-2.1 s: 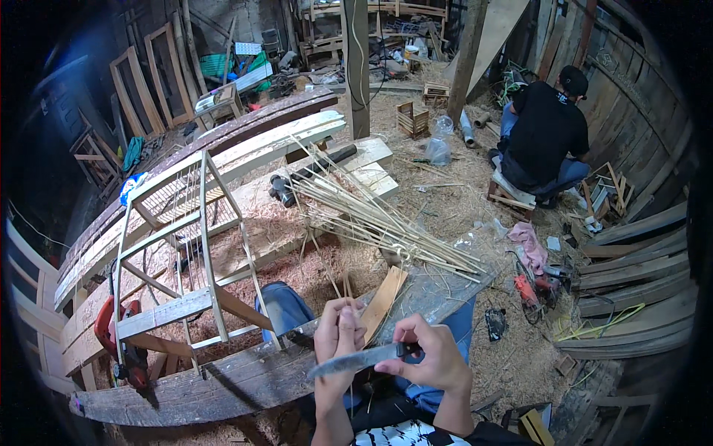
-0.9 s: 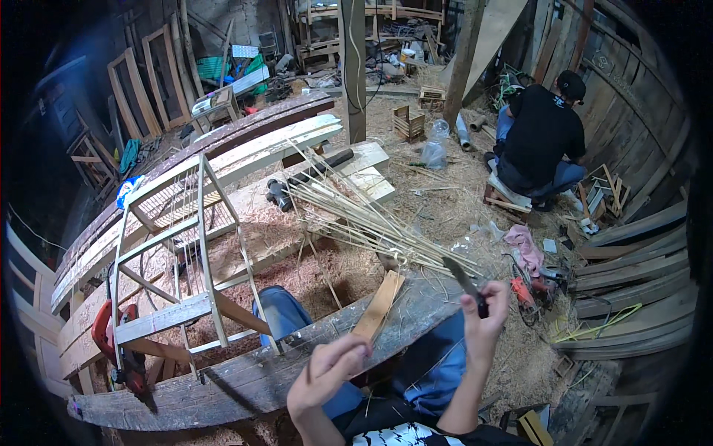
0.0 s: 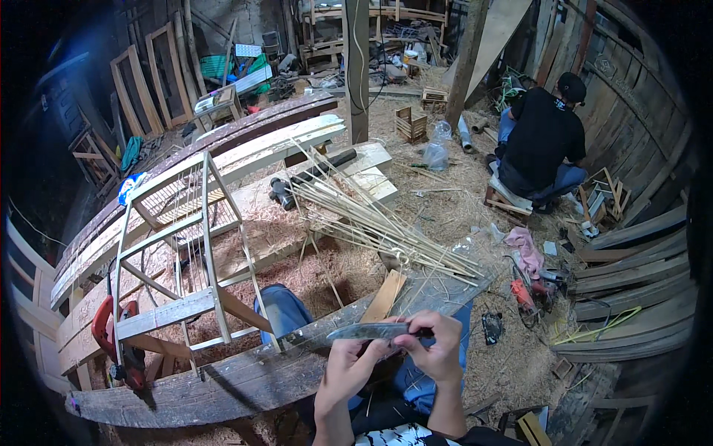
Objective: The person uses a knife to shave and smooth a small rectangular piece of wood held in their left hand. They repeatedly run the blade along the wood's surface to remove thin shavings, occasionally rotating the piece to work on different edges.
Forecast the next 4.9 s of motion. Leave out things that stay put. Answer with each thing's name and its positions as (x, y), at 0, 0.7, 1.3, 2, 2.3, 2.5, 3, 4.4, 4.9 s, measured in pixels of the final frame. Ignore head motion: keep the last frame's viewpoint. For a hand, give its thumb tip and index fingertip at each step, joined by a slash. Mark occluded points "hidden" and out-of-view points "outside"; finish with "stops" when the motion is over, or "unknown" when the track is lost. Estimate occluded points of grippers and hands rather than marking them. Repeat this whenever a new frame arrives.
knife with black handle: (388, 331) (386, 339) (420, 314) (384, 338) (401, 328) (470, 285) (387, 337) (395, 328) (389, 334)
thin bamboo stick: (405, 306) (402, 312) (402, 302) (411, 310) (410, 302) (387, 320) (403, 315) (396, 311) (398, 309)
left hand: (386, 338)/(394, 319) (384, 341)/(390, 322) (373, 336)/(379, 324) (383, 340)/(392, 318) (384, 339)/(391, 318) (362, 347)/(371, 327) (383, 341)/(389, 318) (377, 338)/(384, 318) (374, 335)/(383, 314)
right hand: (390, 341)/(412, 327) (386, 349)/(408, 334) (429, 313)/(447, 312) (383, 348)/(407, 336) (403, 333)/(425, 325) (470, 297)/(481, 303) (386, 348)/(410, 336) (403, 326)/(424, 320) (387, 343)/(414, 331)

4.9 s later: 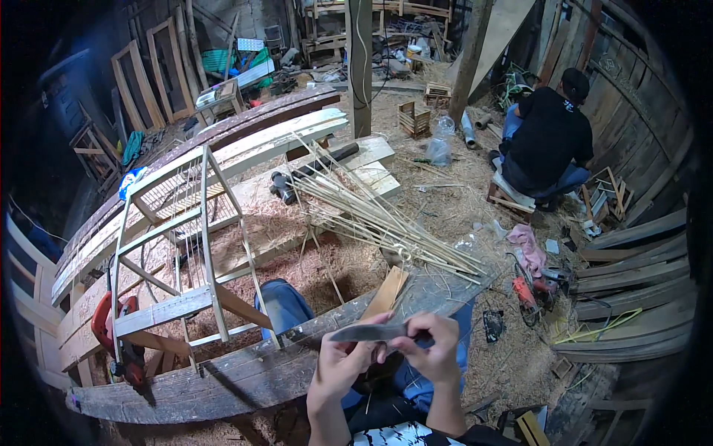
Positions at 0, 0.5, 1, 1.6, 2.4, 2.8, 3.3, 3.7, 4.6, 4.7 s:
knife with black handle: (389, 332) (389, 335) (401, 320) (435, 281) (443, 292) stops
flat rectangular wood piece: (383, 300) (383, 300) (383, 300) (383, 300) (383, 300) (383, 300) (383, 300) (383, 302) (348, 279) (352, 279)
thin bamboo stick: (398, 307) (403, 309) (399, 301) (366, 322) (406, 347) (428, 353) (453, 359) (418, 355) (430, 325) (431, 326)
left hand: (374, 333)/(383, 312) (376, 344)/(387, 321) (377, 331)/(387, 337) (354, 319)/(361, 304) (396, 326)/(397, 319) (377, 331)/(379, 327) (365, 323)/(355, 313) (374, 326)/(360, 311) (328, 303)/(344, 283) (328, 305)/(347, 286)
right hand: (386, 342)/(414, 330) (385, 346)/(409, 330) (396, 328)/(421, 320) (442, 294)/(452, 292) (398, 313)/(398, 310) (481, 291)/(477, 287) (505, 292)/(490, 287) (421, 302)/(413, 283) (414, 322)/(415, 314) (415, 323)/(415, 316)

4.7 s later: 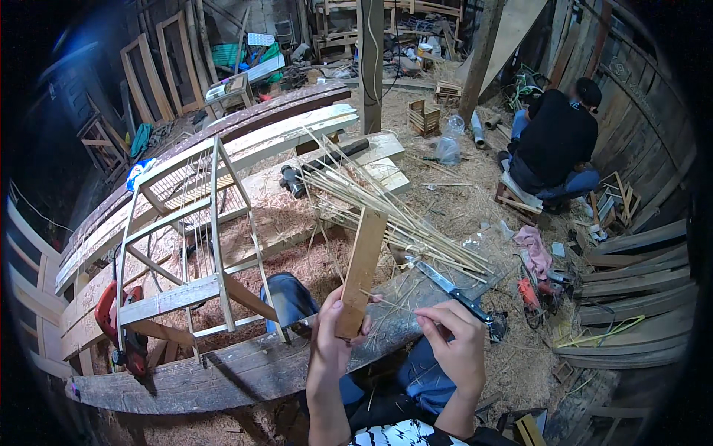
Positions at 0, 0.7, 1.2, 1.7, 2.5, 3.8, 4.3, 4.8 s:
flat rectangular wood piece: (362, 272) (372, 267) (372, 267) (371, 268) (382, 264) (433, 281) (401, 257) (419, 272)
thin bamboo stick: (437, 322) (445, 326) (450, 329) (450, 329) (448, 325) (441, 335) (436, 327) (436, 331)
left hand: (336, 298)/(355, 280) (341, 295)/(355, 297) (339, 294)/(352, 301) (340, 297)/(348, 301) (365, 307)/(362, 301) (412, 333)/(398, 328) (380, 318)/(369, 311) (395, 329)/(382, 325)

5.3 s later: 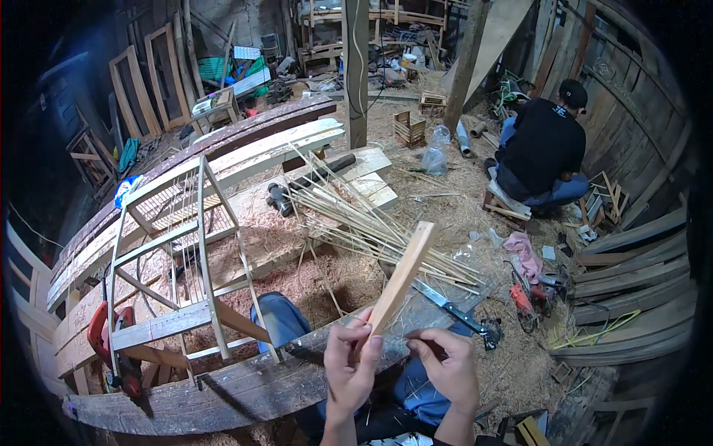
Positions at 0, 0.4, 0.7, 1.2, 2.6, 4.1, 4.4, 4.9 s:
flat rectangular wood piece: (400, 283) (414, 291) (412, 291) (415, 296) (370, 296) (386, 320) (386, 309) (398, 304)
thin bamboo stick: (437, 343) (431, 343) (431, 344) (429, 347) (386, 341) (419, 335) (425, 341) (456, 343)
left hand: (381, 339)/(370, 332) (382, 339)/(375, 334) (378, 338)/(371, 333) (390, 344)/(379, 337) (348, 328)/(340, 318) (361, 367)/(368, 341) (366, 362)/(367, 330) (397, 345)/(398, 331)
right hand: (409, 343)/(410, 334) (406, 342)/(406, 335) (405, 339)/(403, 334) (400, 342)/(398, 334) (374, 341)/(377, 334) (400, 331)/(401, 329) (401, 339)/(404, 334) (407, 341)/(411, 335)

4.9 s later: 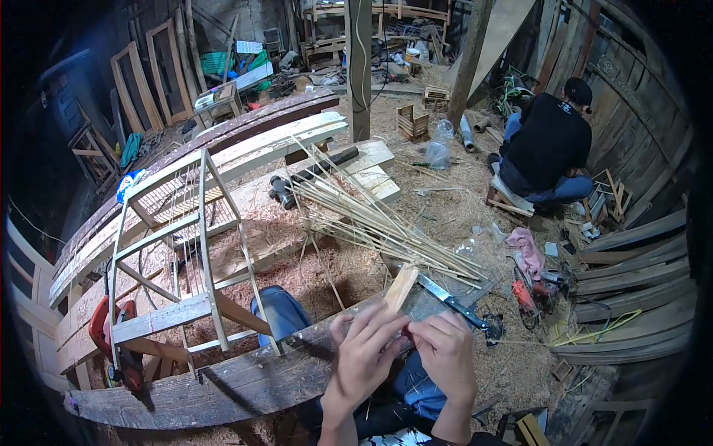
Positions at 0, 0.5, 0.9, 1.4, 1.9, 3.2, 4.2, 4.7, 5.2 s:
knife with black handle: (446, 297) (446, 297) (443, 295) (449, 301) (469, 301) (397, 325) (393, 325) (376, 335) (377, 344)
thin bamboo stick: (457, 338) (422, 325) (418, 201) (397, 186) (380, 198) (426, 256) (371, 212) (441, 215) (468, 217)
left hand: (398, 339)/(399, 324) (402, 336)/(407, 330) (377, 320)/(384, 310) (375, 320)/(379, 312) (370, 317)/(376, 309) (385, 337)/(385, 320) (360, 322)/(365, 312) (381, 338)/(383, 320) (388, 341)/(388, 325)
right hand: (408, 335)/(412, 329) (420, 325)/(430, 315) (443, 309)/(456, 288) (455, 311)/(460, 298) (474, 317)/(486, 301) (412, 328)/(424, 318) (407, 331)/(422, 321) (392, 342)/(406, 328) (393, 349)/(408, 333)

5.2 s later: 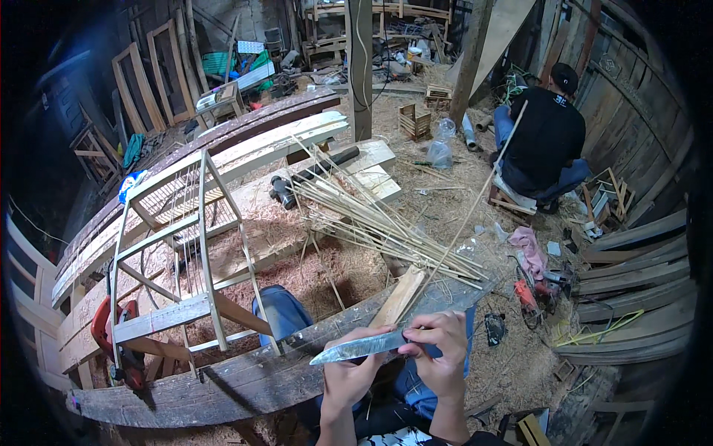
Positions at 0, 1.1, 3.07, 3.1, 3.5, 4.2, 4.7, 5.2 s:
knife with black handle: (377, 345) (374, 344) (412, 312) (412, 312) (423, 307) (432, 306) (406, 320) (433, 308)
thin bamboo stick: (468, 217) (445, 239) (382, 289) (382, 289) (383, 282) (417, 316) (423, 281) (427, 300)
left hand: (387, 342)/(387, 325) (382, 343)/(384, 325) (357, 322)/(359, 315) (357, 322)/(360, 317) (357, 318)/(357, 319) (397, 345)/(395, 331) (393, 344)/(402, 325) (393, 343)/(403, 322)
right hand: (392, 349)/(407, 334) (389, 349)/(403, 333) (420, 321)/(438, 311) (419, 322)/(437, 312) (428, 319)/(449, 309) (433, 317)/(454, 311) (411, 329)/(433, 319) (439, 317)/(460, 311)

